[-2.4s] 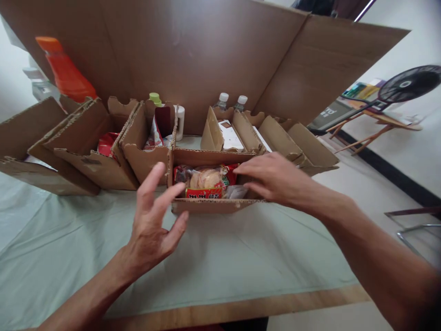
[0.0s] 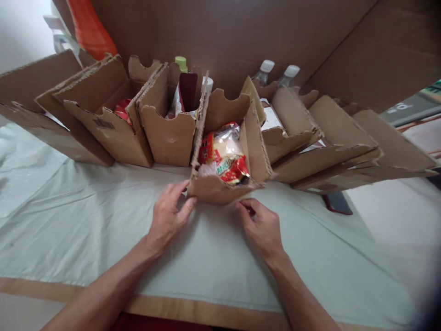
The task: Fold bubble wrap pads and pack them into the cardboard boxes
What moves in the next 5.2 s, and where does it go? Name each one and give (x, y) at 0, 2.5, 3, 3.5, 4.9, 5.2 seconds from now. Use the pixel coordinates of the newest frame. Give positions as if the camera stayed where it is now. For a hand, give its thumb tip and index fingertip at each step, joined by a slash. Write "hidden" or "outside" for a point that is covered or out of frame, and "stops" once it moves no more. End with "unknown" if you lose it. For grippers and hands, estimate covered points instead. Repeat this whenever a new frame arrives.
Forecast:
cardboard box with clear red snack bag: (227, 154) (223, 128) stops
left hand: (193, 200)/(193, 185) (204, 180)/(199, 150) (191, 203)/(186, 175) (93, 263)/(93, 243) (105, 264)/(109, 255) (106, 263)/(110, 254)

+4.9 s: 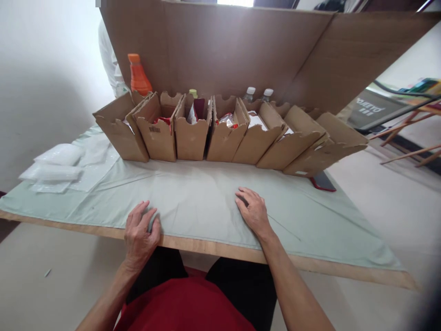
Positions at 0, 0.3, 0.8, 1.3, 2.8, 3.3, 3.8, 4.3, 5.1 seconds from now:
cardboard box with white and maroon pouch: (193, 129) (193, 129) (194, 125) (223, 190) (239, 150) stops
bubble wrap pad: (52, 173) (52, 173) (52, 173) (52, 173) (52, 173) (63, 171) (149, 181) (218, 203) (219, 209)
left hand: (156, 217)/(159, 210) (156, 217)/(160, 210) (158, 215)/(162, 206) (166, 208)/(159, 191) (173, 211)/(182, 199) (65, 176)/(68, 166) (139, 178)/(141, 182) (187, 186)/(193, 191) (186, 202)/(184, 180)
right hand: (237, 198)/(233, 196) (233, 184)/(229, 179) (205, 132)/(200, 133) (280, 196)/(276, 183) unknown

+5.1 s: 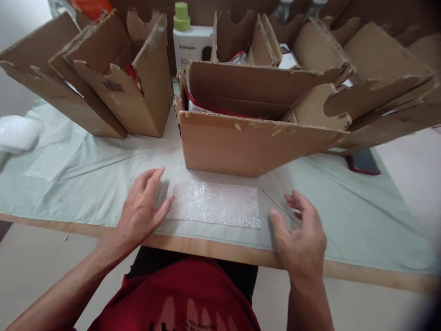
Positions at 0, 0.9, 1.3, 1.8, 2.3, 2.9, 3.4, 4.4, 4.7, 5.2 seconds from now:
bubble wrap pad: (215, 204) (215, 204) (212, 205) (174, 215) (168, 201) (161, 185) (158, 193) (158, 202) (154, 199) (170, 212)
left hand: (171, 195)/(167, 167) (177, 201)/(180, 182) (175, 194)/(174, 191) (161, 169)/(162, 153) (169, 260)/(171, 222) (155, 203)/(152, 183) (155, 220)/(160, 208) (149, 210)/(151, 200) (141, 207)/(136, 191) (164, 216)/(155, 183)
right hand: (268, 206)/(285, 187) (269, 214)/(271, 199) (247, 198)/(245, 197) (194, 244)/(184, 224) (187, 233)/(182, 216) (186, 215)/(172, 205) (179, 207)/(170, 209) (172, 210)/(168, 199) (170, 205)/(163, 199) (180, 223)/(181, 197)

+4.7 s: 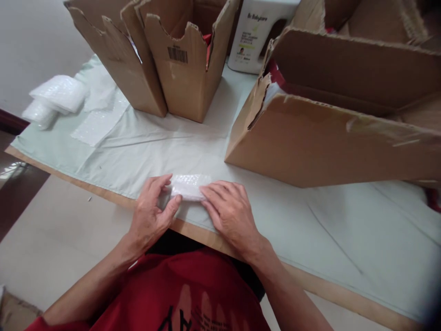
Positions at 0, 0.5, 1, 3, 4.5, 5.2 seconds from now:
cardboard box with white and maroon pouch: (334, 115) (334, 115) (334, 115) (367, 133) (243, 132) (239, 104)
bubble wrap pad: (190, 188) (208, 207) (411, 196) (248, 33) stops
left hand: (178, 194)/(174, 177) (209, 212)/(196, 173) (230, 216)/(235, 182) (290, 150)/(265, 107) (218, 226)/(179, 182) (232, 225)/(214, 181)
right hand: (206, 199)/(200, 191) (220, 222)/(224, 195) outside (384, 175)/(383, 151) (336, 103)/(317, 79) (287, 108)/(272, 91)

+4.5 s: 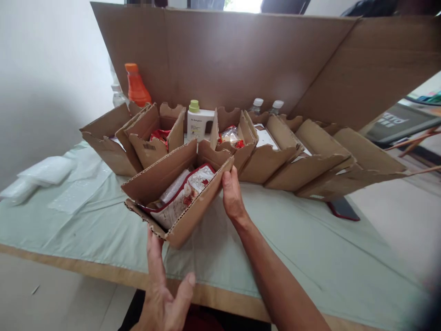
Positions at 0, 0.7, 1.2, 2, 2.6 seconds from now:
cardboard box with white and maroon pouch: (181, 193) (177, 180) (197, 145) (193, 132) (193, 132)
barcode cardboard box with red packets: (155, 133) (155, 133) (155, 133) (155, 133) (155, 169)
left hand: (185, 266)/(151, 232) (198, 263)/(176, 225) (205, 194)/(201, 167) (194, 251)/(206, 238) (140, 231)/(130, 215)
right hand: (226, 172)/(224, 156) (211, 172)/(205, 162) (221, 177)/(213, 176) (176, 166)/(175, 148) (179, 191)/(174, 196)

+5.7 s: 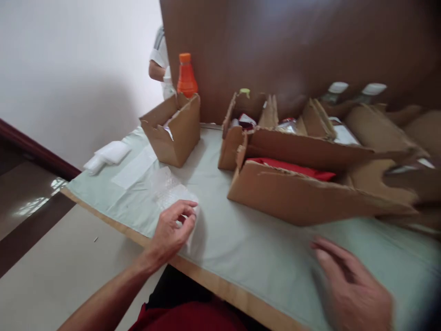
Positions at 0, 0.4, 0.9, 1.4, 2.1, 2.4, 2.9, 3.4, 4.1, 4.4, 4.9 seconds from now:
bubble wrap sheet: (172, 191) (243, 239) (259, 252) (291, 259) (273, 254) (277, 252) (266, 251) (262, 267) (218, 247) (212, 238) (200, 235)
left hand: (193, 213)/(194, 220) (246, 254)/(252, 250) (202, 218)/(205, 201) (250, 253)/(252, 227) (245, 258)/(248, 236) (221, 223)/(224, 210) (222, 217)/(221, 211) (209, 235)/(207, 236) (192, 242)/(195, 236) (182, 238)/(183, 232) (178, 252)/(176, 239)
right hand: (318, 250)/(316, 240) (274, 258)/(274, 235) (292, 258)/(281, 243) (256, 249)/(249, 227) (332, 272)/(334, 256) (331, 259)/(311, 243) (300, 255)/(302, 241) (294, 257)/(292, 245) (227, 198)/(218, 184) (250, 224)/(241, 215) (210, 228)/(207, 214)

